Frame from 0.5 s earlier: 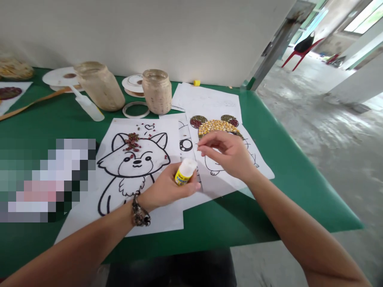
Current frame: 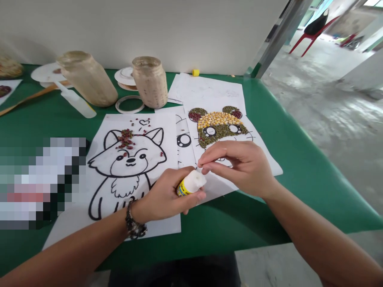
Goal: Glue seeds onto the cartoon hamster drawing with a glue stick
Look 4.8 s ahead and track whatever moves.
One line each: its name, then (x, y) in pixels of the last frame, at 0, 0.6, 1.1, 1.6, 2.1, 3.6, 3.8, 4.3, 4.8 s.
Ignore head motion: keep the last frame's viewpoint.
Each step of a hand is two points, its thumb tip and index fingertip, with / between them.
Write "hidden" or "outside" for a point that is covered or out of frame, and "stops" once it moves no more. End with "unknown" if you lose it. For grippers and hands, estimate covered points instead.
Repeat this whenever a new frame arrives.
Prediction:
yellow and white glue stick: (191, 183) (186, 180) (184, 179) (182, 178) (183, 176) (194, 193) stops
left hand: (204, 193)/(198, 191) (202, 188)/(195, 193) (197, 184)/(190, 188) (194, 180)/(189, 184) (190, 176)/(187, 181) (194, 196)/(192, 196) stops
right hand: (205, 167)/(201, 169) (202, 174)/(189, 173) (196, 180)/(186, 177) (194, 179)/(186, 176) (195, 176)/(187, 176) (225, 148)/(218, 140) (222, 149)/(218, 140) (222, 140)/(217, 140) (224, 136)/(223, 135)

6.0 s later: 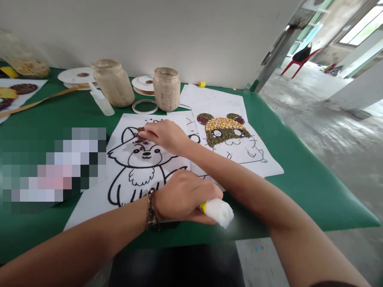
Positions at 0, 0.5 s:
right hand: (141, 133)/(153, 142) (145, 140)/(140, 142)

